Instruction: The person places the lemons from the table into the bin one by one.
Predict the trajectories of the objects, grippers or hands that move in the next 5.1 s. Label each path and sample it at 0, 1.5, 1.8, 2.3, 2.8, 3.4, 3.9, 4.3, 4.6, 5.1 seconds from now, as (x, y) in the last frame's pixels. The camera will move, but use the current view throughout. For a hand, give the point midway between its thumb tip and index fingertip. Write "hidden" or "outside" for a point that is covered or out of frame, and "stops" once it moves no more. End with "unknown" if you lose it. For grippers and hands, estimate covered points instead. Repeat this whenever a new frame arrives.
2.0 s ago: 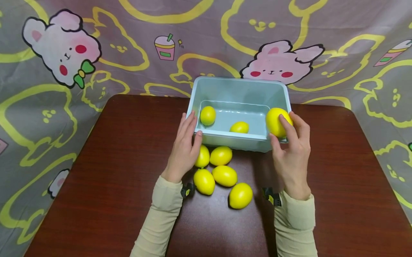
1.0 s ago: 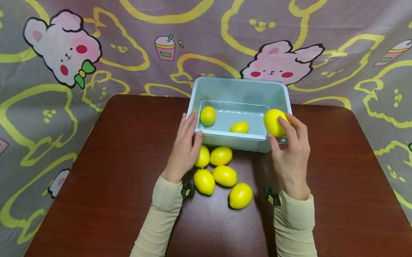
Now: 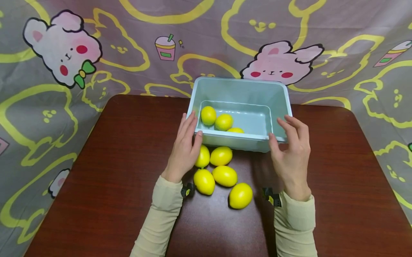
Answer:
yellow lemon: (241, 196) (241, 196) (241, 196) (241, 195) (240, 197) (237, 197) (250, 193) (259, 174) stops
right hand: (274, 127) (248, 172) (241, 190) (243, 193) (242, 196) (241, 199) (251, 195) (259, 176) (250, 176) (251, 178)

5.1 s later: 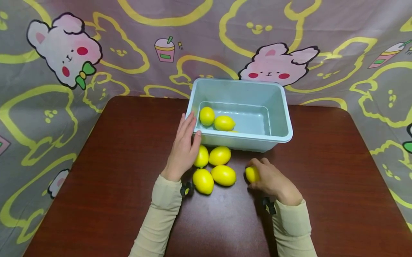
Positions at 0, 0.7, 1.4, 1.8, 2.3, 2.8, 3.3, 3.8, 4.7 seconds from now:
yellow lemon: (254, 174) (252, 174) (252, 168) (251, 165) (250, 160) (251, 156) (254, 152) (261, 145) (269, 140)
right hand: (249, 177) (247, 177) (246, 169) (244, 167) (244, 162) (246, 156) (249, 154) (254, 148) (263, 142)

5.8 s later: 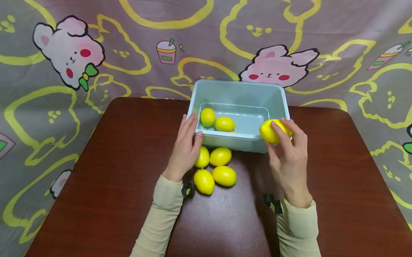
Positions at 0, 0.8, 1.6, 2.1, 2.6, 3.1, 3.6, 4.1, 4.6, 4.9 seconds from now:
yellow lemon: (274, 131) (270, 127) (270, 125) (265, 131) (250, 132) stops
right hand: (270, 133) (265, 128) (268, 125) (266, 127) (268, 127) (264, 129) (226, 149) (218, 172) (215, 178) (216, 179)

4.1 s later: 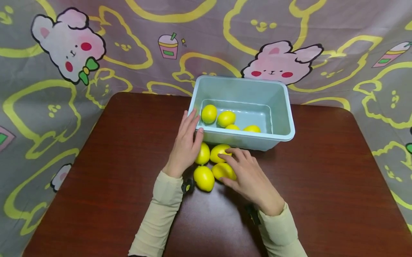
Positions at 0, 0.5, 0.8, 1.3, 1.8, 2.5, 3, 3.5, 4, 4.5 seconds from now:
yellow lemon: (224, 172) (223, 173) (223, 174) (223, 173) (229, 175) (234, 171) stops
right hand: (219, 169) (216, 175) (217, 177) (220, 179) (227, 178) (234, 175) stops

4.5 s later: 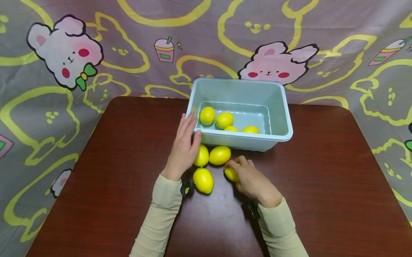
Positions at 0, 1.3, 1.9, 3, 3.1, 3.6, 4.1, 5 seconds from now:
yellow lemon: (233, 173) (230, 163) (232, 156) (258, 138) (263, 136) (271, 127) (274, 122) (270, 121)
right hand: (232, 176) (226, 165) (230, 159) (255, 141) (260, 138) (268, 129) (271, 124) (266, 124)

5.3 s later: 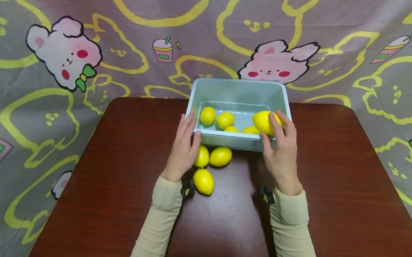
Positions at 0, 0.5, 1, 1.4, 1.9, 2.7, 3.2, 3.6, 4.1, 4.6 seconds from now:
yellow lemon: (267, 123) (267, 122) (258, 127) stops
left hand: (198, 125) (198, 125) (198, 125) (198, 125) (200, 128) (202, 132) (202, 133) unknown
right hand: (265, 124) (266, 125) (266, 127) (266, 127) (267, 128) (257, 133) (219, 163) (213, 166) (216, 165) (220, 165)

